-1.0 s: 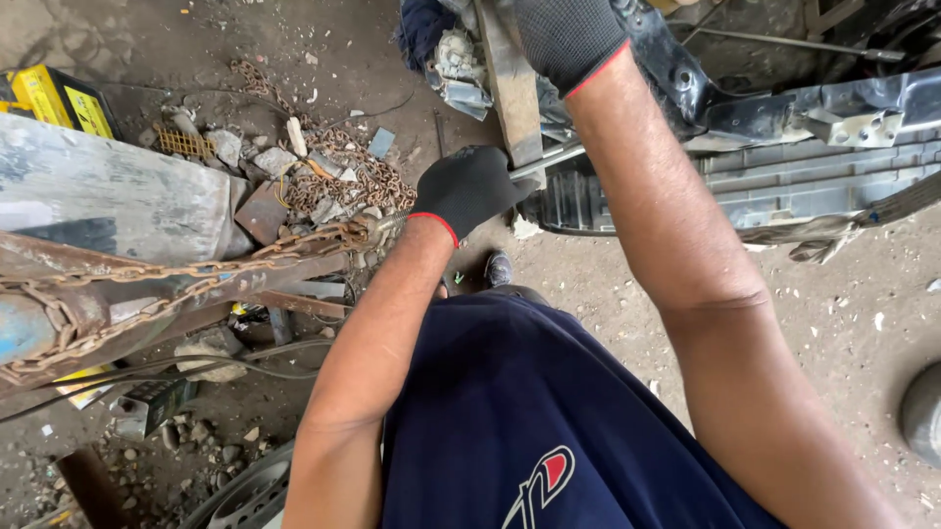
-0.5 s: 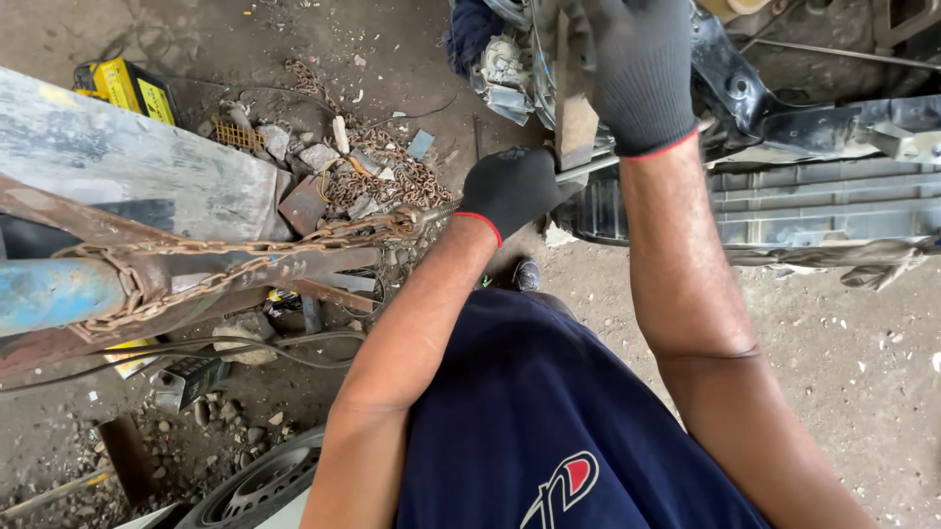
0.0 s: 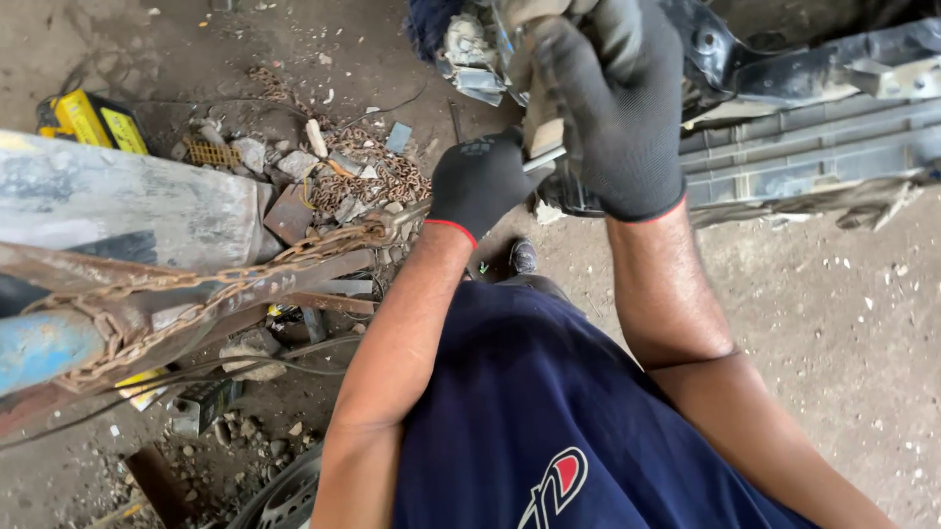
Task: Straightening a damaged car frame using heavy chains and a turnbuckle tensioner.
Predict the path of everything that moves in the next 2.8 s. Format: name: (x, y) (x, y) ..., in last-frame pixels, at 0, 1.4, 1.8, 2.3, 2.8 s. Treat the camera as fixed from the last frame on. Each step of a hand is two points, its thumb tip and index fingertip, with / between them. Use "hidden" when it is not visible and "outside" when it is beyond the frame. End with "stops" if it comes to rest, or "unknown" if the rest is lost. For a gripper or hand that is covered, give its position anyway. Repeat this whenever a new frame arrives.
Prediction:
flat steel bar: (544, 100) (591, 196) (599, 196) (572, 182) (559, 175)
metal turnbuckle: (550, 156) (578, 130) (582, 128) (576, 131) (581, 125)
left hand: (552, 169)/(519, 152) (530, 181)/(512, 144) (534, 181)/(518, 177) (541, 181)/(515, 178) (541, 180)/(513, 167)
right hand: (551, 18)/(547, 44) (610, 305)/(608, 295) (609, 298)/(611, 285) (522, 247)/(581, 246) (514, 235)/(545, 161)

